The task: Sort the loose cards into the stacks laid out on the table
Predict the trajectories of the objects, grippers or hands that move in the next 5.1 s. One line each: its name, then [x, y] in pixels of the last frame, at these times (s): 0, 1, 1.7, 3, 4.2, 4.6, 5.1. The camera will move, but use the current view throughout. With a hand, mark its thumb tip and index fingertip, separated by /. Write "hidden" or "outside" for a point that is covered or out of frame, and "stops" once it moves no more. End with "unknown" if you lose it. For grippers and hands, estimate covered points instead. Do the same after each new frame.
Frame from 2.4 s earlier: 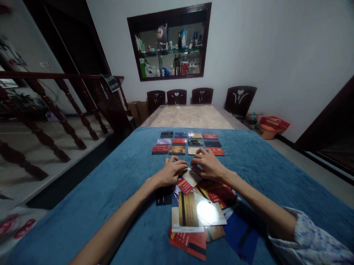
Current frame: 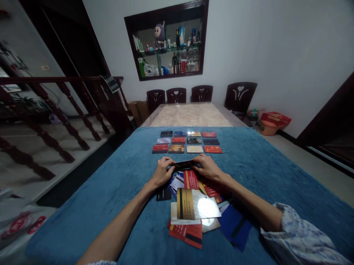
black card with cream back: [184, 164] [183, 162] [181, 164] [179, 160] [194, 147] [196, 140] [195, 138]
left hand: [173, 166]/[176, 167] [178, 165]/[181, 162] [172, 166]/[175, 167] [171, 167]/[174, 156] [187, 154]/[190, 147] [189, 145]/[191, 140] [188, 143]/[190, 139]
right hand: [193, 166]/[193, 168] [188, 160]/[183, 160] [189, 163]/[187, 163] [190, 166]/[184, 154] [202, 154]/[197, 144] [202, 146]/[199, 140] [200, 143]/[198, 139]

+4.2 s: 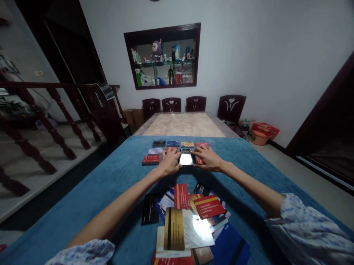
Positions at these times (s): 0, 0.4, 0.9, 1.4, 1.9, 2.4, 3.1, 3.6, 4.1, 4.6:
black card with cream back: [186, 159] [189, 152] [188, 149] [188, 149] [187, 150] stops
left hand: [179, 166]/[183, 159] [182, 157]/[184, 151] [181, 154]/[184, 150] [181, 156]/[183, 152] [180, 156]/[183, 152] [180, 156]/[184, 151] [180, 155]/[182, 153] [173, 171]/[176, 169] [170, 194]/[187, 191] [178, 198]/[185, 190]
right hand: [195, 166]/[190, 156] [195, 157]/[192, 151] [194, 154]/[192, 150] [194, 155]/[192, 151] [195, 155]/[192, 152] [194, 156]/[192, 151] [193, 153]/[192, 154] [191, 167]/[189, 168] [189, 178]/[187, 177] [187, 184]/[185, 181]

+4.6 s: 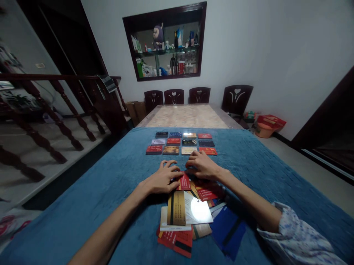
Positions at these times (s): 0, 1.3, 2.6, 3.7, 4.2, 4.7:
red card with gold stripe: [184, 183] [174, 172] [176, 165] [176, 163] stops
left hand: [179, 183]/[186, 177] [174, 169]/[169, 167] [168, 168]/[173, 165] [167, 170]/[171, 159] stops
right hand: [188, 171]/[187, 169] [178, 182]/[182, 174] [186, 164]/[181, 163] [187, 169]/[181, 159] stops

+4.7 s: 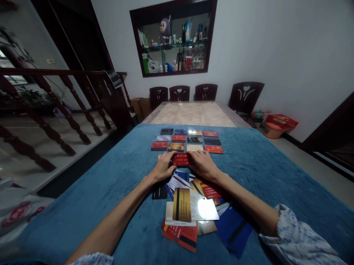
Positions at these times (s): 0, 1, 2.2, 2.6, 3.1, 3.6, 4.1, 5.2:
red card with gold stripe: [181, 159] [179, 152] [179, 136] stops
left hand: [174, 167]/[177, 154] [169, 159]/[176, 148] [173, 141]/[176, 135] [173, 142]/[176, 139] [173, 142]/[175, 140] [172, 139]/[176, 134] [177, 143]/[180, 141] [204, 181]/[206, 176]
right hand: [190, 165]/[186, 153] [186, 160]/[184, 148] [185, 141]/[185, 137] [184, 142]/[185, 139] [184, 142]/[184, 139] [184, 140]/[183, 135] [192, 138]/[191, 140] [215, 168]/[213, 169]

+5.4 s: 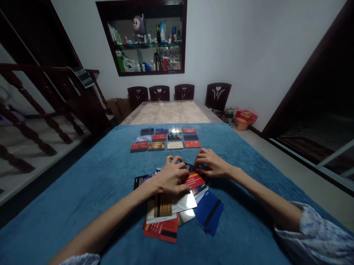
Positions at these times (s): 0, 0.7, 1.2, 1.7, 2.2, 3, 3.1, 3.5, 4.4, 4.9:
red card with gold stripe: [194, 180] [190, 177] [189, 172] [184, 164] [184, 162] [181, 155] [181, 155] [180, 155] [171, 157] [171, 158]
left hand: [190, 189]/[187, 180] [184, 182]/[181, 179] [183, 175]/[181, 176] [175, 164]/[177, 168] [173, 163]/[178, 163] [170, 160]/[175, 160] [170, 158]/[173, 158] [169, 153]/[172, 150] [161, 159]/[166, 153] [161, 163]/[166, 153]
right hand: [197, 170]/[195, 169] [196, 182]/[193, 176] [196, 174]/[193, 175] [193, 161]/[191, 164] [193, 163]/[190, 162] [188, 153]/[187, 154] [187, 152]/[184, 151] [181, 149]/[176, 148] [179, 158]/[174, 154] [178, 165]/[173, 153]

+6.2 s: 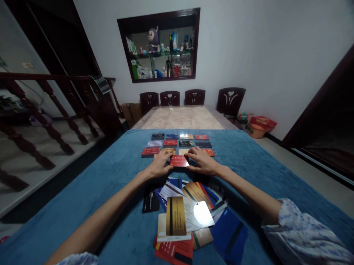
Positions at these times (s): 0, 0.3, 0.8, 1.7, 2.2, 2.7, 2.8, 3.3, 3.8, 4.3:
red card with gold stripe: [179, 161] [176, 155] [172, 145] stops
left hand: [171, 167]/[175, 157] [168, 161]/[172, 152] [165, 151]/[168, 143] [164, 147]/[167, 141] [164, 147]/[168, 142] [164, 146]/[167, 139] [163, 146]/[166, 140] [164, 153]/[167, 149] [164, 171]/[169, 167] [171, 199]/[176, 188]
right hand: [186, 167]/[184, 159] [183, 161]/[181, 153] [178, 150]/[178, 146] [176, 146]/[176, 144] [176, 147]/[177, 145] [177, 148]/[175, 141] [177, 147]/[174, 140] [180, 147]/[177, 144] [181, 161]/[178, 159] [185, 194]/[181, 187]

